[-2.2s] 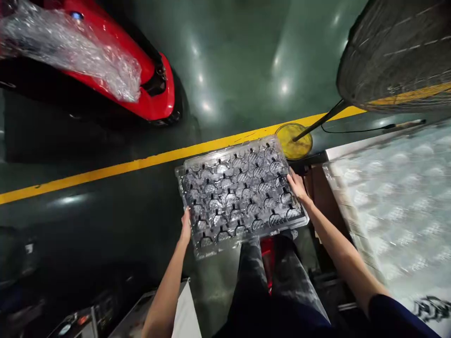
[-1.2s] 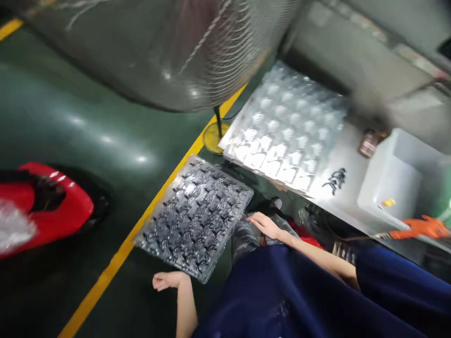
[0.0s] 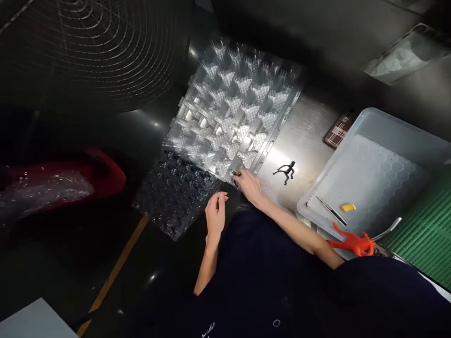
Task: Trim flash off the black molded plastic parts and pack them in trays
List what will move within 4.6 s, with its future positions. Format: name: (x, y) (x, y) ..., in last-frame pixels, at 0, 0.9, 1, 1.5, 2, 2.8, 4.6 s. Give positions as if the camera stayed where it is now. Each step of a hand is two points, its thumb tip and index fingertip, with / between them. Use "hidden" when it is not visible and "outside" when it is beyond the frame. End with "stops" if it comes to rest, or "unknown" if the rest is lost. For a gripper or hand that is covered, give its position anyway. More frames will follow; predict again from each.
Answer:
curved black plastic clip: (282, 172) (265, 170) (250, 162) (251, 158) (247, 152) stops
curved black plastic clip: (290, 169) (290, 169) (290, 169) (281, 169) (259, 148) (267, 128) (280, 155)
curved black plastic clip: hidden hidden hidden hidden hidden outside (407, 280)
left hand: (225, 194)/(226, 194) (232, 181)/(235, 179) (231, 180)/(236, 178) (247, 160)/(250, 153) (249, 157)/(245, 154) (264, 135)/(264, 126) (379, 266)/(384, 249)
right hand: (233, 185)/(234, 178) (264, 171)/(266, 165) (249, 166)/(251, 160) (275, 166)/(282, 161) (260, 147)/(261, 140) (273, 192)/(273, 183) (393, 271)/(375, 250)

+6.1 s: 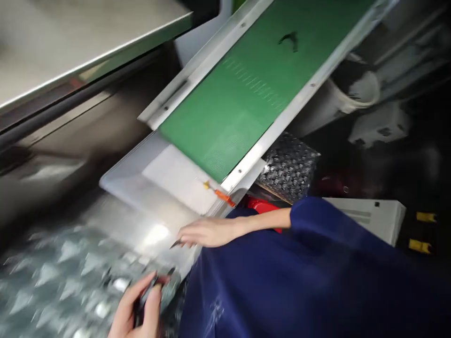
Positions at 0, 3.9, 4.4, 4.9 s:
slim metal trimming knife: (178, 243) (161, 304) (178, 280) (160, 282)
left hand: (156, 278)/(154, 274) outside outside outside
right hand: (182, 243)/(180, 245) outside outside outside

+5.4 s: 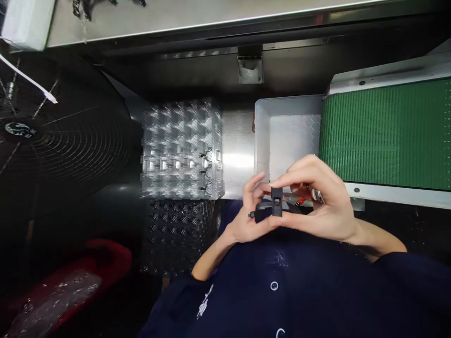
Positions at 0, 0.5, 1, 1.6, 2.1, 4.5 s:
curved black plastic clip: (275, 204) (276, 204) (279, 192) (283, 196) (293, 208) (293, 226)
slim metal trimming knife: (316, 195) (312, 202) (315, 187) (312, 192) (321, 200) (345, 223)
left hand: (277, 226)/(271, 175) (308, 244)/(301, 236) (292, 229)/(285, 214) unknown
right hand: (260, 216)/(268, 190) (272, 209)/(267, 192) (272, 199)/(274, 178) (273, 198)/(276, 180) (283, 212)/(280, 189) (297, 244)/(297, 203)

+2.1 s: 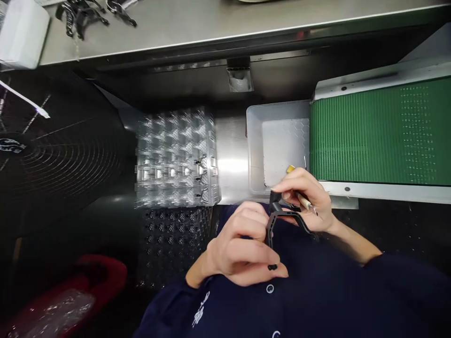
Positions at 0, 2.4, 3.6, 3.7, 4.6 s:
curved black plastic clip: (280, 210) (280, 228) (256, 218) (258, 218) hidden
slim metal trimming knife: (305, 202) (325, 222) (286, 240) (283, 241) (298, 263)
left hand: (288, 280)/(275, 261) (245, 244)/(238, 225) (259, 230)/(260, 235) (256, 235)/(256, 234) (251, 244)/(250, 238)
right hand: (271, 215)/(267, 193) (284, 246)/(281, 206) (254, 235)/(262, 211) (259, 228)/(268, 211) (293, 257)/(296, 253)

